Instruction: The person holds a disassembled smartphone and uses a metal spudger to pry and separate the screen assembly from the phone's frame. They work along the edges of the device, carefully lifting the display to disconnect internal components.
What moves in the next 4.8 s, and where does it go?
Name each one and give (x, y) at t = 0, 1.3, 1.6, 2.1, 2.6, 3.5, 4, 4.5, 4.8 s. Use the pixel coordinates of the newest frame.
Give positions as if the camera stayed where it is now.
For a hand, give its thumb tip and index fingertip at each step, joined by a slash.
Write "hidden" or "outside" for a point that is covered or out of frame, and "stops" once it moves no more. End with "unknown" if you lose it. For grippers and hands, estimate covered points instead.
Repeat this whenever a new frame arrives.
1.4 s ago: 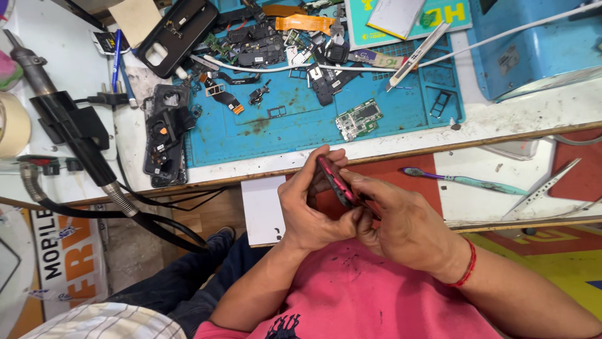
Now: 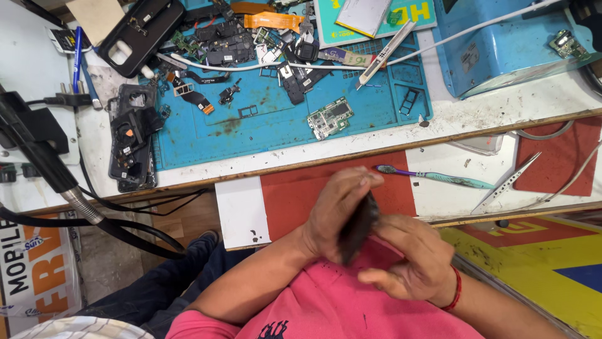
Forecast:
red and black smartphone: (357, 227) (339, 202) (329, 206) (341, 201) (340, 212) (345, 222) (345, 226) (348, 229) (350, 228)
left hand: (371, 226)/(366, 177) (303, 246)/(360, 189) (298, 249)/(356, 187) (305, 236)/(355, 175) (312, 252)/(353, 189) (310, 263)/(361, 192) (311, 270)/(359, 192) (314, 271)/(360, 199) (318, 272)/(363, 199)
right hand: (360, 269)/(382, 229) (354, 218)/(376, 199) (358, 206)/(381, 185) (362, 199)/(373, 181) (354, 204)/(370, 190) (355, 223)/(384, 218) (358, 219)/(385, 221) (364, 217)/(388, 224) (368, 225)/(391, 228)

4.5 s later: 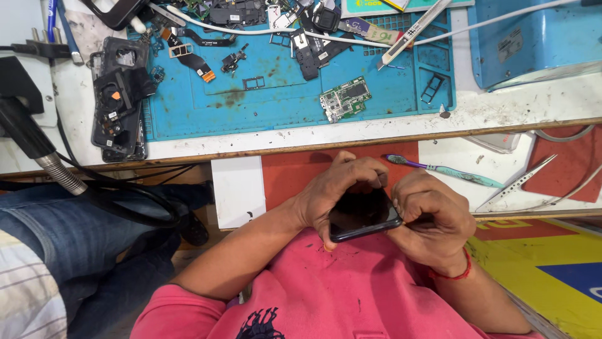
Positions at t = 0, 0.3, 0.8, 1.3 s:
red and black smartphone: (362, 215) (365, 215) (375, 208) (376, 207)
left hand: (324, 258)/(374, 183) (328, 259)/(378, 184) (346, 255)/(382, 179) (359, 251)/(381, 177)
right hand: (381, 204)/(409, 213) (385, 212)/(413, 218) (391, 212)/(420, 209) (406, 212)/(419, 204)

